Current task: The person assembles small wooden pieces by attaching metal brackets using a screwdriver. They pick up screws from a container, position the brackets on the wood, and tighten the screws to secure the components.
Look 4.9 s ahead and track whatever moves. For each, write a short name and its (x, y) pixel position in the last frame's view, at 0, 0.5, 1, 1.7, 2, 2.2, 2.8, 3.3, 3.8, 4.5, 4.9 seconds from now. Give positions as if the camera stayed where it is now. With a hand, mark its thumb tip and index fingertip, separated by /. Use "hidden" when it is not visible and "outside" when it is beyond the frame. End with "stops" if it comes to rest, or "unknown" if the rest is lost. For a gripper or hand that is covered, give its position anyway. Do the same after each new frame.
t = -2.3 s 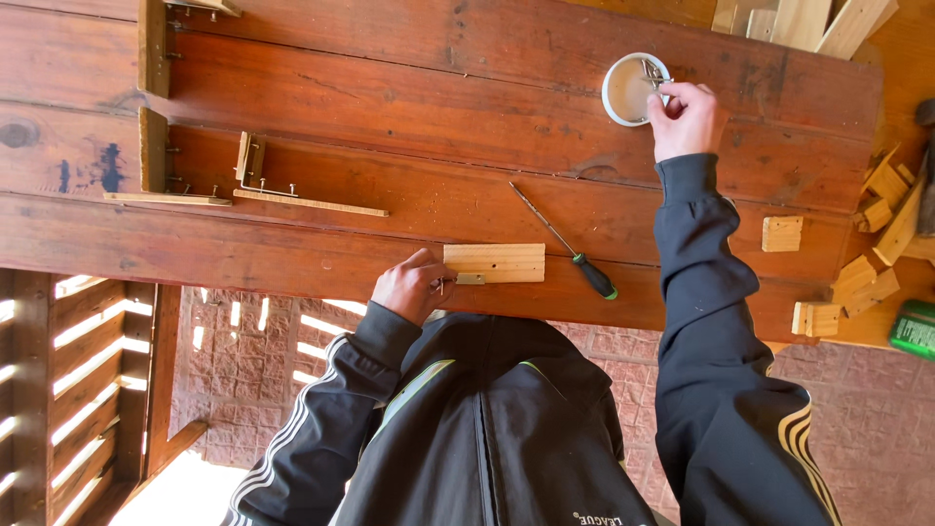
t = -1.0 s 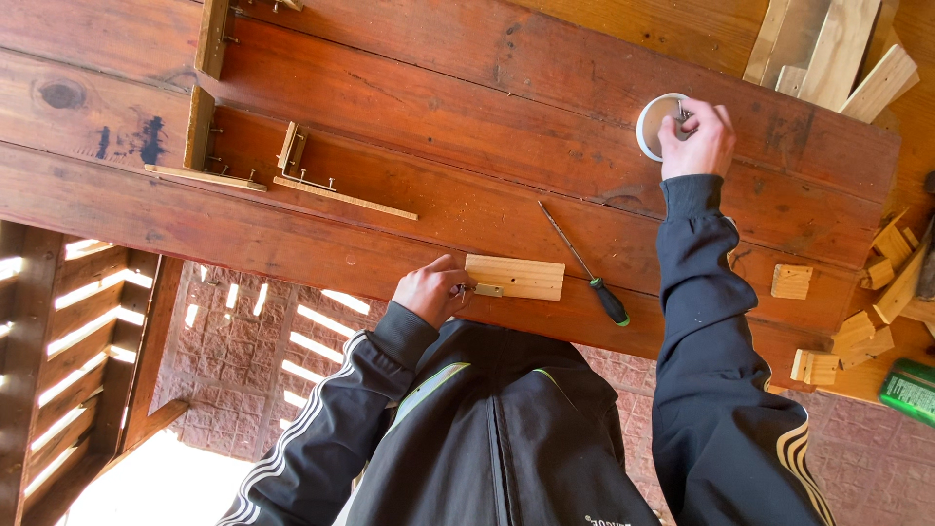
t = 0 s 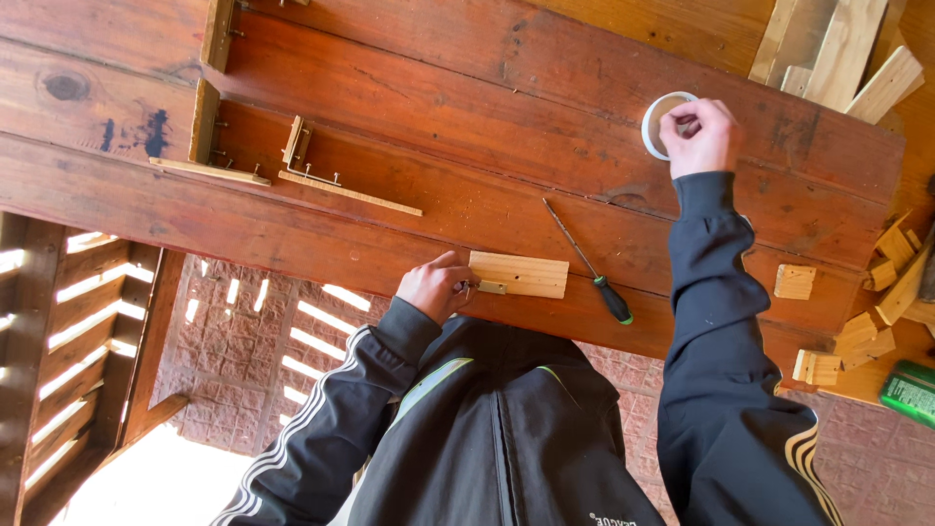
screwdriver with black and green handle: (595, 273) (595, 273) (595, 273) (595, 273) (595, 273) (595, 273) (595, 273) (644, 294) (577, 310) (569, 303) (524, 311)
small metal screw: hidden (496, 274) (479, 281) hidden hidden hidden (478, 284) stops
right hand: (664, 124)/(669, 117) (502, 275)/(495, 264) (483, 287)/(481, 281) (480, 289)/(486, 286) (482, 291)/(481, 286) (481, 286)/(483, 288) (608, 294)/(635, 267) (663, 317)/(682, 304) (628, 323)/(639, 311) (617, 312)/(628, 300) (547, 327)/(557, 308)

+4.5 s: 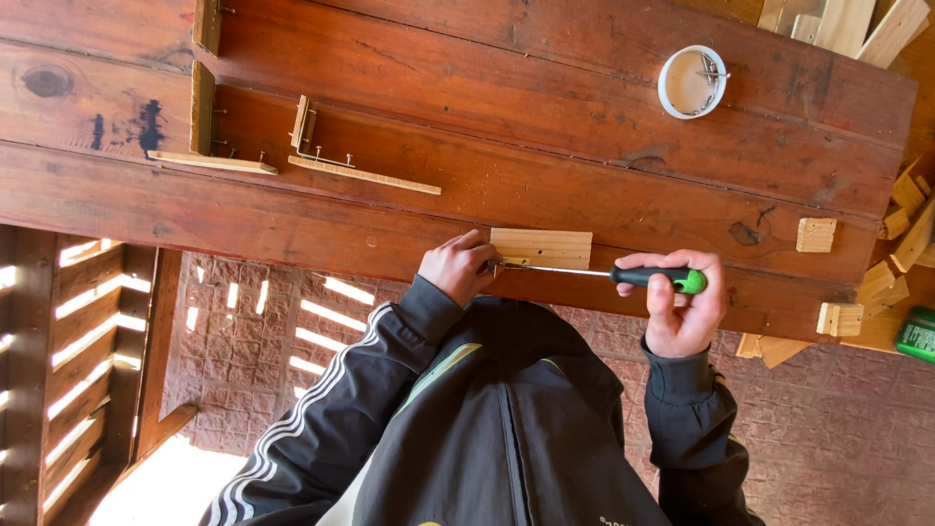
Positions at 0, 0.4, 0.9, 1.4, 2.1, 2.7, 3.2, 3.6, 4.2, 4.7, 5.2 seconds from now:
screwdriver with black and green handle: (609, 273) (573, 283) (540, 286) (537, 285) (537, 287) (536, 291) (532, 277) (531, 269) (540, 279) (536, 281) (562, 289)
left hand: (492, 270)/(491, 264) (492, 272)/(492, 264) (499, 271)/(498, 265) (498, 270)/(497, 264) (499, 268)/(501, 261) (499, 268)/(498, 261) (498, 265)/(502, 259) (500, 264)/(502, 256) (498, 273)/(521, 225) stops
right hand: (660, 278)/(667, 266) (594, 299)/(604, 278) (557, 305)/(554, 296) (550, 326)/(553, 280) (548, 328)/(552, 279) (544, 315)/(553, 292) (603, 277)/(545, 274) (539, 291)/(571, 267) (603, 278)/(552, 276) (578, 287)/(551, 288) (563, 295)/(563, 279)

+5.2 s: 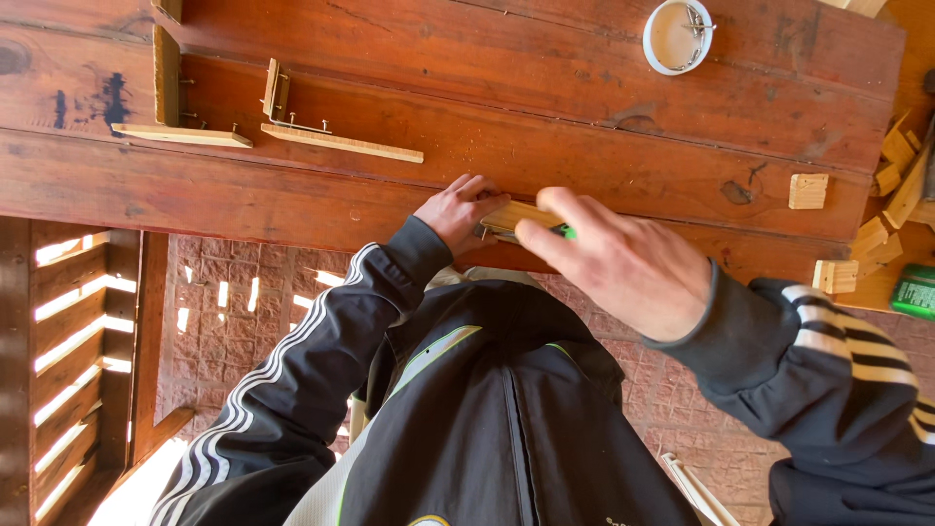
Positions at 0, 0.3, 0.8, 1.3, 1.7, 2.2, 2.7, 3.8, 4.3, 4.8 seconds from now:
screwdriver with black and green handle: (552, 234) (510, 244) (546, 236) (699, 193) (685, 212) (684, 197) stops
rectangular light wooden plank with holes: (526, 219) (519, 221) (525, 223) (540, 221) (546, 220) stops
left hand: (493, 238)/(509, 196) (491, 242)/(507, 202) (490, 242)/(509, 200) (499, 238)/(513, 198) (509, 239)/(506, 227) (514, 240)/(510, 231) stops
right hand: (555, 247)/(554, 228) (541, 255)/(536, 259) (546, 246)/(568, 233) (695, 216)/(704, 197) (684, 237)/(702, 220) (696, 182)/(719, 160) (708, 39)/(709, 29) (694, 23)/(694, 23) (697, 23)/(692, 21) (709, 19)/(691, 15)

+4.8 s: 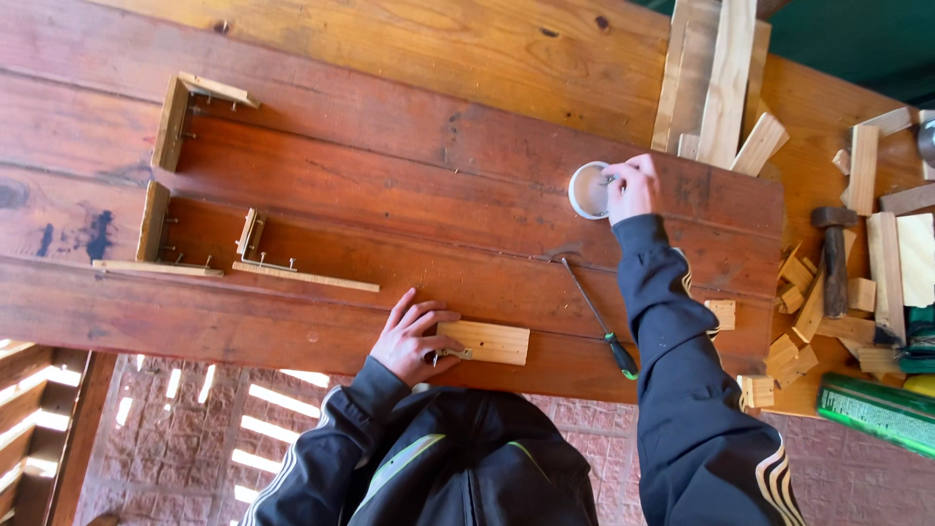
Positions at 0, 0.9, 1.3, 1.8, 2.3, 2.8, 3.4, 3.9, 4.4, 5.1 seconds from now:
screwdriver with black and green handle: (605, 329) (605, 329) (605, 329) (605, 329) (605, 329) (605, 329) (605, 329) (605, 329) (606, 332) (552, 358)
small metal screw: hidden hidden hidden (501, 322) (471, 348) (463, 352) stops
right hand: (621, 174)/(607, 169) (597, 172)/(601, 167) (596, 168)/(603, 163) (511, 324)/(518, 312) (474, 353)/(474, 340) (464, 356)/(466, 353) (469, 354)/(467, 350) (471, 353)/(478, 346) (604, 350)/(622, 336) (579, 358)/(610, 337)

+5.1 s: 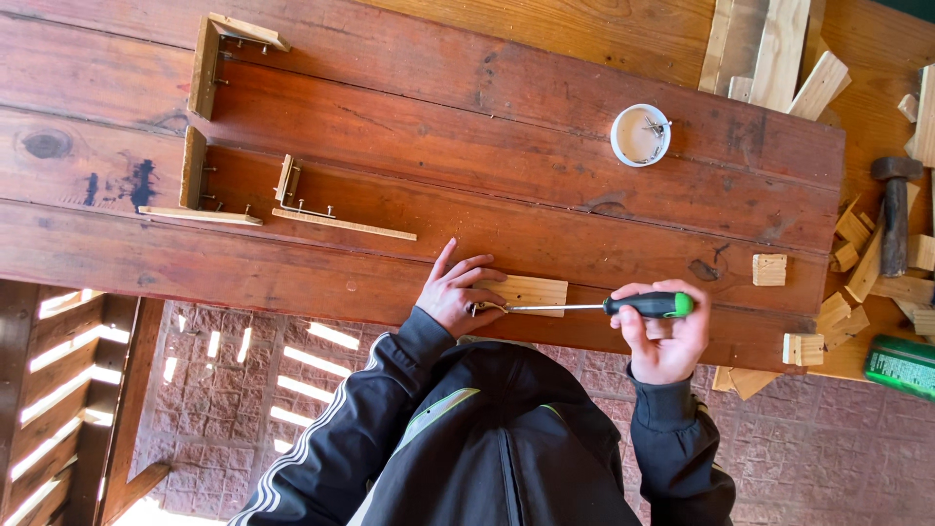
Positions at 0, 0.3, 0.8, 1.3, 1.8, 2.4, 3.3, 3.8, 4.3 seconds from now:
screwdriver with black and green handle: (603, 305) (603, 302) (595, 302) (561, 314) (542, 328) (537, 328) (551, 333) stops
right hand: (629, 307)/(664, 286) (629, 302)/(663, 283) (620, 303)/(656, 283) (570, 327)/(580, 305) (566, 366)/(549, 328) (536, 361)/(566, 337) (571, 370)/(567, 327) (557, 363)/(567, 326) (557, 361)/(556, 326)

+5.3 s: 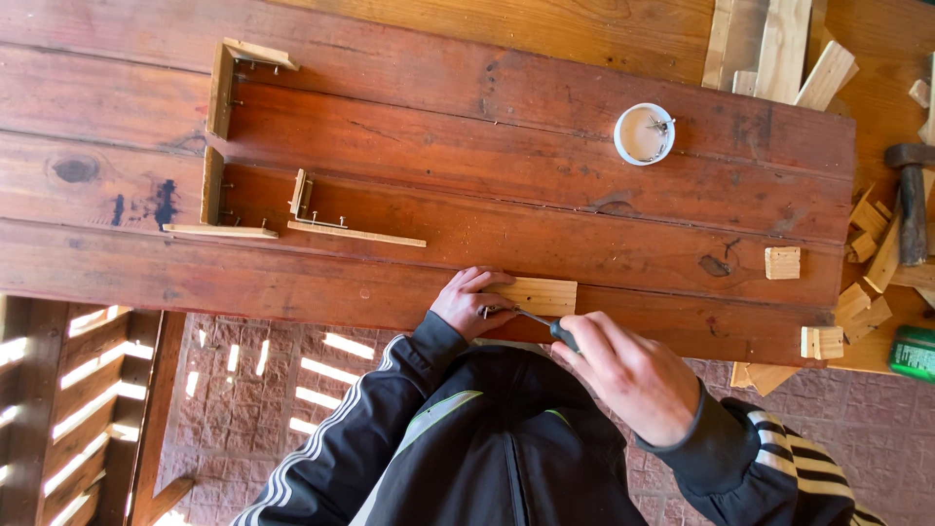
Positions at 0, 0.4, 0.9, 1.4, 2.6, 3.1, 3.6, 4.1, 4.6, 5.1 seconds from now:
screwdriver with black and green handle: (554, 327) (553, 335) (548, 323) (560, 329) (549, 341) (551, 334) (654, 317) (658, 287) (643, 281) (643, 281)
small metal screw: (514, 308) (514, 312) (514, 309) (514, 310) (513, 307) (518, 310) (521, 287) stops
left hand: (516, 314)/(512, 311) (515, 313)/(510, 311) (516, 311)/(510, 308) (515, 313)/(510, 309) (514, 314)/(510, 310) (516, 315)/(513, 310) (511, 319)/(510, 310) (508, 326)/(518, 276) (510, 294)/(483, 240) (588, 293)/(505, 256)
right hand: (557, 350)/(570, 332) (553, 346)/(582, 344) (578, 353)/(551, 327) (571, 356)/(567, 325) (539, 348)/(574, 354) (559, 358)/(558, 341) (660, 341)/(672, 324) (669, 309)/(685, 307) (779, 295)/(808, 286) (765, 279)/(814, 258)

